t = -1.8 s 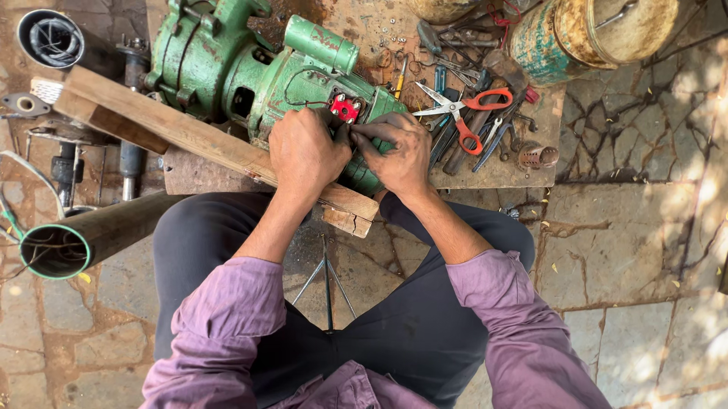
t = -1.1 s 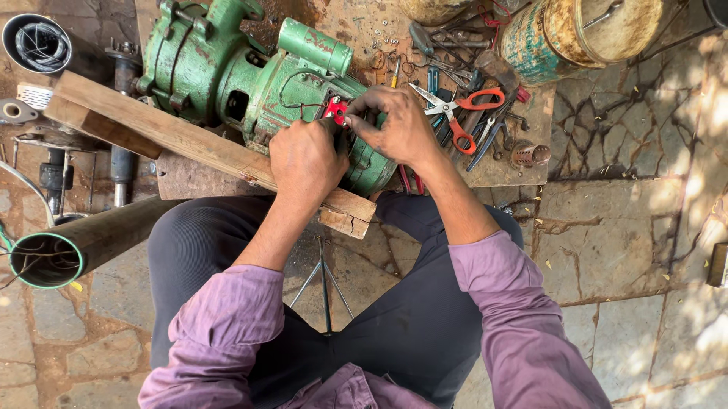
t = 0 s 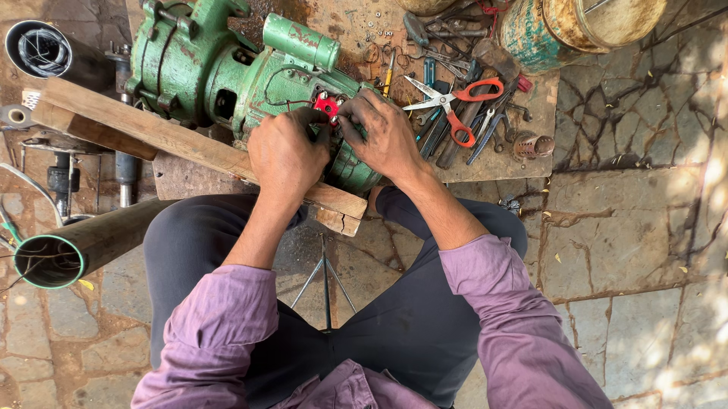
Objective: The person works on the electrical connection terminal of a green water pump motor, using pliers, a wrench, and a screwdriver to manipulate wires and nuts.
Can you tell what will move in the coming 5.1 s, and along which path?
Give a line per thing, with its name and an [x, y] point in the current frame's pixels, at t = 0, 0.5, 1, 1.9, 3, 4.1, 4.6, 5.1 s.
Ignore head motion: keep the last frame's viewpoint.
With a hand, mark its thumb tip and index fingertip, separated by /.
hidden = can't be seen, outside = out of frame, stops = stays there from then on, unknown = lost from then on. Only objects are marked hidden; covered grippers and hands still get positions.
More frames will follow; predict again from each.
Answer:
right hand: [342, 123]/[343, 114] [342, 123]/[340, 114] [341, 130]/[341, 122] [342, 128]/[341, 117] [349, 118]/[355, 123] [340, 132]/[341, 124] [345, 125]/[342, 115] [343, 126]/[343, 122]

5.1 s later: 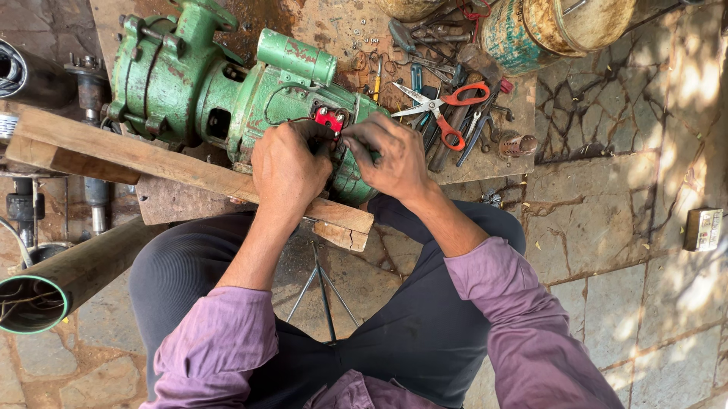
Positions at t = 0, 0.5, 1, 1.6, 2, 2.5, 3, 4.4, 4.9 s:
left hand: [326, 144]/[325, 129] [327, 143]/[325, 129] [322, 147]/[314, 136] [318, 149]/[313, 136] [323, 146]/[317, 134] [320, 148]/[309, 140] [323, 163]/[322, 153] [326, 153]/[322, 144] [324, 152]/[317, 148]
right hand: [346, 140]/[346, 136] [344, 145]/[343, 134] [349, 141]/[354, 132] [348, 150]/[346, 140] [345, 144]/[346, 131] [344, 140]/[354, 133] [338, 141]/[347, 135] [383, 85]/[385, 78] [378, 61]/[379, 55]

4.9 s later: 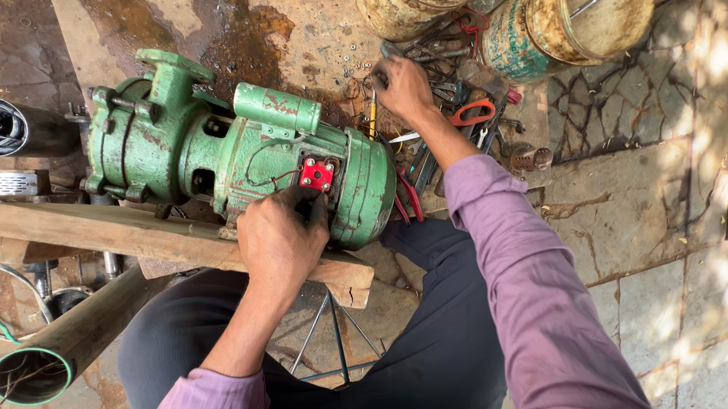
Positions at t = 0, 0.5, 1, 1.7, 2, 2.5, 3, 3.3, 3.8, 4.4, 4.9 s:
small metal washer: hidden hidden hidden hidden [364, 61] [370, 152] [340, 181] [332, 185] hidden hidden hidden
left hand: [321, 201]/[314, 195] [320, 194]/[312, 191] [319, 196]/[309, 195] [311, 208]/[308, 203] [312, 203]/[303, 199] [317, 201]/[298, 193] [315, 206]/[301, 196] [322, 205]/[303, 196] [317, 205]/[298, 200] [312, 200]/[300, 192] [314, 200]/[291, 197]
right hand: [375, 78]/[376, 72] [373, 53]/[374, 50] [370, 55]/[375, 47] [370, 56]/[371, 49] [370, 59]/[375, 48] [372, 160]/[377, 150] [347, 185]/[346, 174] [339, 195]/[335, 178] [387, 80]/[391, 72] [377, 66]/[378, 59] [395, 113]/[401, 109]

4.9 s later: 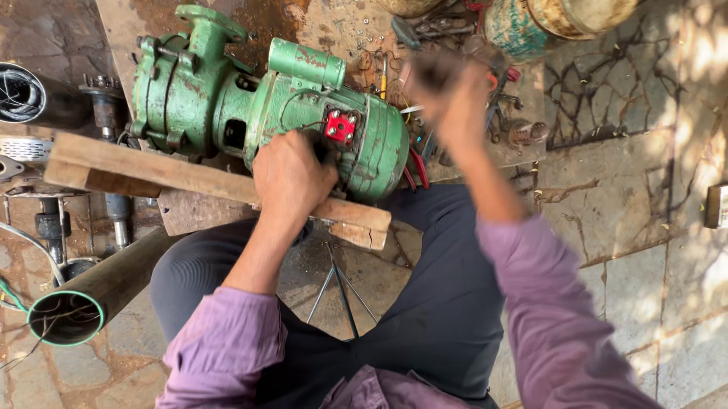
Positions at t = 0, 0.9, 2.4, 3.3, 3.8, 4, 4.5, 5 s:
right hand: [407, 75]/[412, 72] [355, 144]/[353, 130] [353, 146]/[352, 134] [355, 155]/[365, 144] [355, 174]/[360, 142] [354, 173]/[357, 139] [351, 160]/[367, 145] [349, 159]/[355, 136]

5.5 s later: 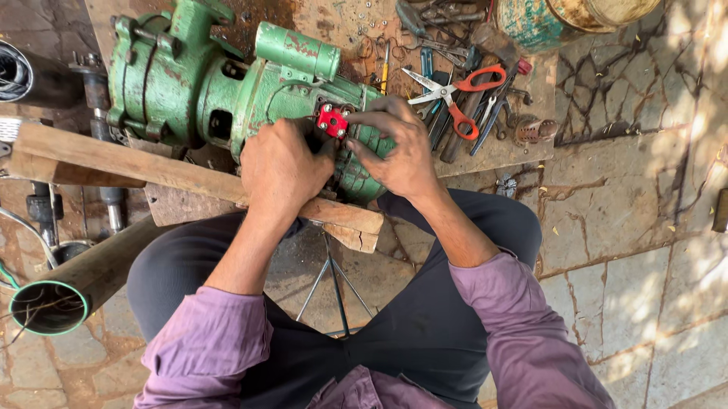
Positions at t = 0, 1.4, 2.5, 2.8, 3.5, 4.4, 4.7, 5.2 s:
red-handled pliers: hidden [417, 190] [432, 109] [378, 110] [363, 115] [355, 115] [361, 112] [370, 113]
left hand: [332, 141]/[310, 137] [332, 145]/[304, 141] [317, 138]/[296, 125] [318, 135]/[294, 124] [318, 140]/[300, 129] [395, 125]/[402, 66] [393, 156]/[392, 76] [402, 141]/[399, 87]
right hand: [355, 150]/[354, 124] [384, 130]/[392, 114] [503, 155]/[472, 112] [444, 97]/[427, 71] [422, 92]/[417, 59] [410, 125]/[346, 77] [404, 117]/[403, 69] [400, 129]/[372, 76]

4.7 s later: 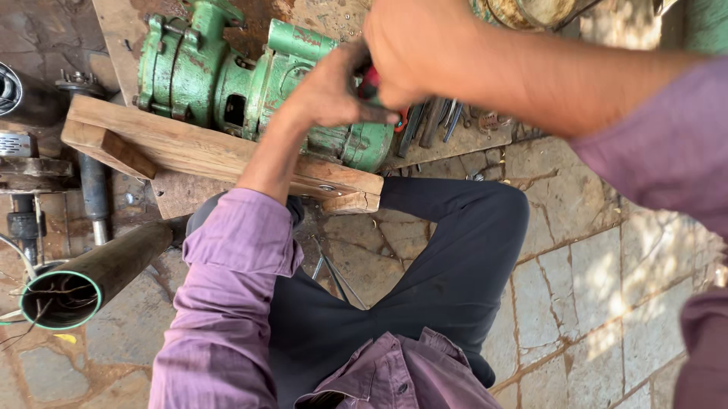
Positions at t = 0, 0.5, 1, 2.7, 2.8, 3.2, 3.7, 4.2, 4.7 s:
red-handled pliers: [369, 80] [377, 78] [376, 96] hidden [424, 40] [430, 88] [428, 80] stops
left hand: [394, 120]/[386, 58] [398, 111]/[391, 71] [339, 118]/[322, 108] [333, 125]/[321, 118] [338, 130]/[320, 123] [333, 139]/[314, 129] [326, 142]/[316, 136] [315, 145]/[310, 142] [334, 142]/[324, 136]
right hand: [402, 82]/[397, 46] [400, 87]/[379, 43] [402, 54]/[405, 35] unknown

